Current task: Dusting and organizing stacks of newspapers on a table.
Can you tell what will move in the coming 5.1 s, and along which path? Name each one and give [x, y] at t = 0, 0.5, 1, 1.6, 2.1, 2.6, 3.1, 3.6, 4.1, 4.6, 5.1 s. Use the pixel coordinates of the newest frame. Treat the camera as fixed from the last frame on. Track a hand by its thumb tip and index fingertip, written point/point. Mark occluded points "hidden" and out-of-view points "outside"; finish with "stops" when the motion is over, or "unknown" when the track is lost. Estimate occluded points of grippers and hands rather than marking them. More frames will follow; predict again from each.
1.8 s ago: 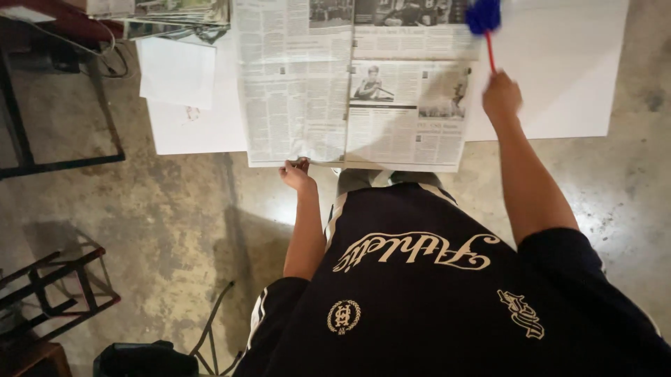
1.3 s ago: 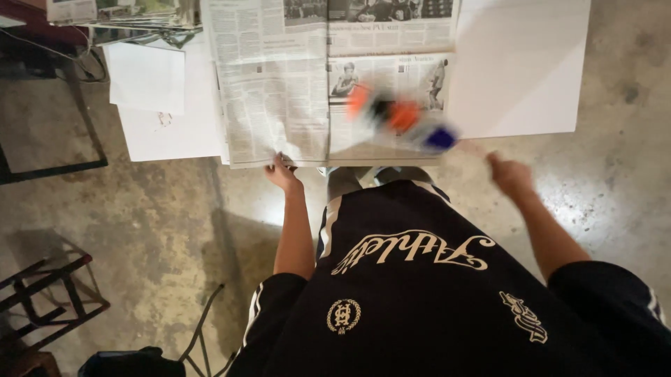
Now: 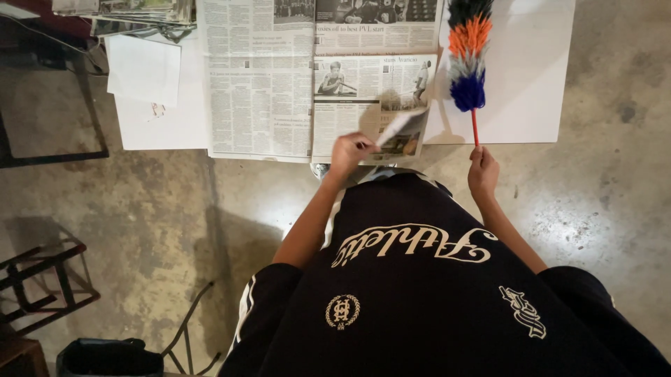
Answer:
multicolored feather duster with red handle: [469, 68] [479, 62] [394, 78] [320, 105] [301, 37] outside outside [423, 11] [446, 61] [459, 58] [466, 70]
newspaper with crowd photo on front page: [316, 65] [330, 68] [329, 65] [350, 66] [353, 63] [351, 63] [345, 67] [318, 52] [298, 44] [287, 41] [287, 28]
left hand: [377, 148]/[374, 148] [266, 108]/[267, 111] [230, 148]/[233, 150] [250, 143]/[254, 148] [258, 139]/[261, 143] [249, 138]/[255, 142] [252, 141]/[263, 146] [244, 143]/[244, 137] [238, 129]/[214, 146] [376, 133]/[377, 121] [379, 113]/[379, 109]
right hand: [478, 146]/[473, 159] [480, 143]/[473, 156] [439, 144]/[444, 149] [405, 123]/[407, 120] [371, 88]/[373, 88] [399, 56]/[397, 44] [433, 71]/[436, 75] [451, 90]/[451, 95] [473, 137]/[474, 146] [468, 140]/[465, 152] [469, 149]/[461, 165]

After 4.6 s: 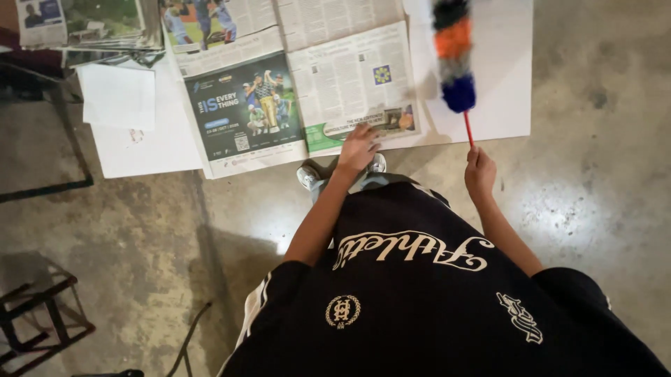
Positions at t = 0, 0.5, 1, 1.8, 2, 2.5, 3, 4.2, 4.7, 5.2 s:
multicolored feather duster with red handle: [456, 69] [464, 80] [442, 78] [383, 87] [328, 112] [356, 1] outside [444, 21] [469, 92] [480, 80]
newspaper with crowd photo on front page: [287, 61] [287, 48] [299, 56] [322, 61] [332, 63] [345, 65] [350, 65] [348, 65] [321, 60] [301, 69]
left hand: [379, 145]/[380, 133] [381, 126]/[380, 122] [314, 120]/[311, 114] [242, 159]/[244, 159] [243, 158]/[235, 163] [246, 162]/[258, 164] [251, 162]/[258, 162] [239, 168]/[229, 167] [278, 141]/[277, 140] [354, 150]/[346, 141]
right hand: [471, 148]/[469, 159] [473, 156]/[465, 172] [467, 152]/[466, 166] [425, 153]/[430, 151] [402, 140]/[408, 140] [379, 65]/[385, 55] [383, 39]/[385, 54] [453, 96]/[458, 97] [476, 163]/[476, 180] [488, 154]/[486, 166]

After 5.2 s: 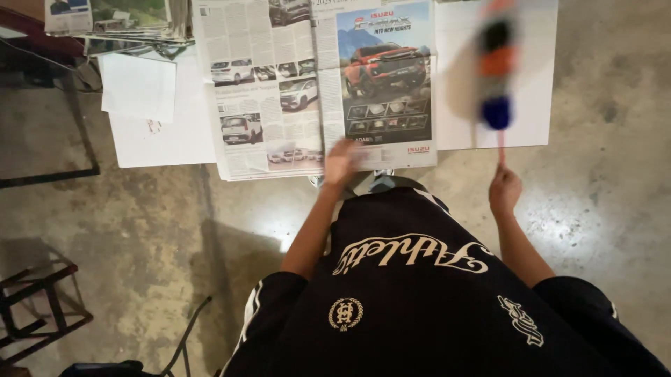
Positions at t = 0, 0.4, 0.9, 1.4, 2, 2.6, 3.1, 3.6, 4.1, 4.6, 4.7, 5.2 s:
multicolored feather duster with red handle: [496, 88] [515, 83] [483, 65] [489, 61] [488, 58] [413, 97] [406, 81] [352, 38] [334, 50] [339, 94] [410, 34] [426, 48]
newspaper with crowd photo on front page: [317, 71] [313, 73] [309, 71] [308, 69] [316, 66] [325, 70] [333, 78] [356, 81] [358, 86] [354, 86] [358, 85] [337, 85]
left hand: [367, 155]/[359, 145] [395, 169]/[394, 165] [391, 164]/[393, 160] [374, 140]/[373, 138] [337, 115]/[336, 113] [235, 140]/[233, 137] [253, 167]/[250, 169] [269, 169]/[269, 173] [272, 169]/[271, 172] [272, 169]/[269, 173] [269, 168]/[267, 171] [288, 161]/[293, 166]
right hand: [501, 162]/[498, 174] [499, 160]/[487, 177] [477, 146]/[468, 165] [480, 144]/[471, 165] [481, 144]/[473, 163] [453, 157]/[457, 171] [444, 144]/[448, 144] [408, 86]/[409, 79] [404, 82]/[399, 71] [410, 109]/[417, 111] [452, 88]/[456, 89] [450, 111]/[457, 118]

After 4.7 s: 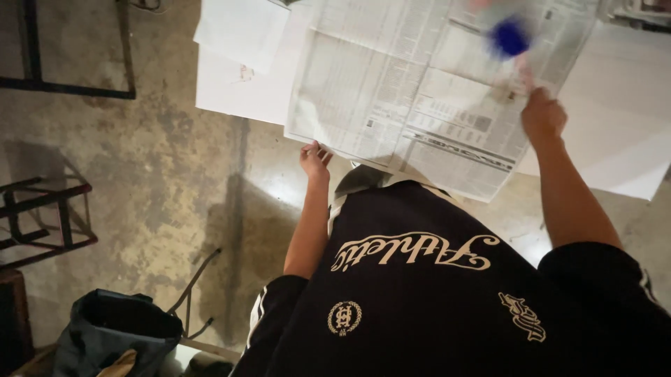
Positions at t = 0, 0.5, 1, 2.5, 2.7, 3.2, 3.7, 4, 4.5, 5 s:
multicolored feather duster with red handle: [501, 27] [517, 46] [498, 105] [555, 88] [558, 84] [516, 103] [519, 83] [388, 95] outside [478, 3]
newspaper with crowd photo on front page: [428, 73] [407, 69] [387, 60] [385, 52] [385, 52] [393, 60] [390, 61] [417, 58] [429, 70] [427, 71]
left hand: [314, 143]/[310, 146] [338, 140]/[340, 146] [322, 131]/[322, 131] [434, 144]/[433, 141] [418, 126]/[417, 122] [315, 101]/[311, 100] [285, 128]/[286, 134] [305, 131]/[307, 137] [316, 133]/[318, 137] [314, 135]/[316, 138]
right hand: [533, 95]/[535, 98] [525, 121]/[529, 129] [520, 177]/[523, 187] [539, 169]/[524, 186] [540, 168]/[525, 186] [529, 178]/[523, 191] [534, 162]/[532, 169] [451, 152]/[454, 151] [484, 70]/[479, 70] [481, 73]/[485, 73]

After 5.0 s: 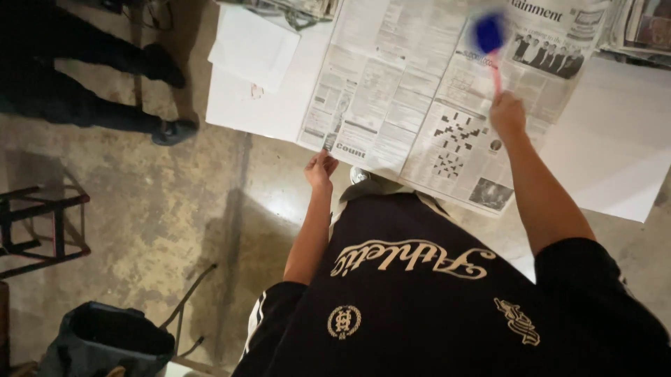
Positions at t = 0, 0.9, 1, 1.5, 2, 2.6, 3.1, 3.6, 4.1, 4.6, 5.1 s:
multicolored feather duster with red handle: [488, 29] [501, 36] [438, 96] [458, 149] [560, 146] outside outside [571, 105] [437, 94] [395, 127] [587, 77]
newspaper with crowd photo on front page: [437, 92] [420, 80] [414, 80] [410, 77] [413, 81] [418, 85] [402, 84] [371, 80] [391, 84] [407, 95] [417, 99]
left hand: [323, 151]/[325, 154] [329, 145]/[318, 140] [346, 149]/[345, 142] [359, 150]/[355, 133] [357, 149]/[354, 132] [435, 194]/[441, 177] [372, 150]/[371, 151] [317, 146]/[317, 148] [335, 153]/[332, 156] [345, 157]/[353, 159] [371, 157]/[386, 167]
right hand: [490, 95]/[494, 95] [503, 117]/[503, 122] [489, 145]/[495, 146] [485, 201]/[487, 199] [531, 201]/[522, 204] [551, 152]/[536, 174] [597, 164]/[572, 179] [514, 158]/[514, 158] [489, 134]/[489, 125] [469, 154]/[466, 144] [523, 141]/[552, 121]

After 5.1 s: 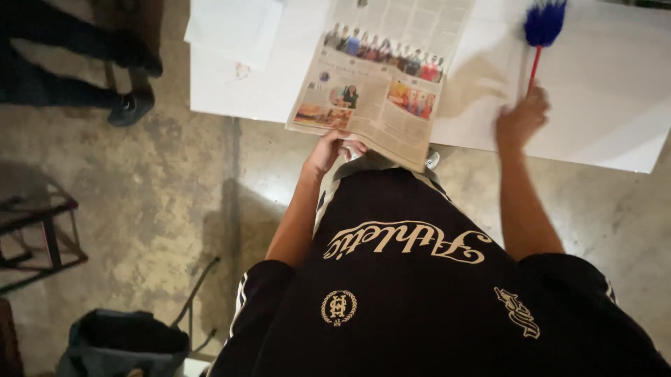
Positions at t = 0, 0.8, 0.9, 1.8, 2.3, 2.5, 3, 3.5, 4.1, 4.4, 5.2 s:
multicolored feather duster with red handle: [544, 21] outside stops
newspaper with crowd photo on front page: [382, 65] [417, 40] [422, 32] [507, 11] outside outside outside outside hidden hidden hidden
left hand: [343, 131]/[359, 141] [402, 110]/[401, 96] [402, 115]/[400, 93] [435, 19]/[429, 1] outside outside [493, 31]/outside [367, 23]/[367, 6] [273, 54]/[272, 42] [267, 59]/[266, 52] [279, 67]/[279, 63]
right hand: [502, 107]/[531, 83] [449, 83]/[469, 73] [444, 85]/[459, 75] [491, 92]/[500, 76] outside outside outside outside outside outside outside

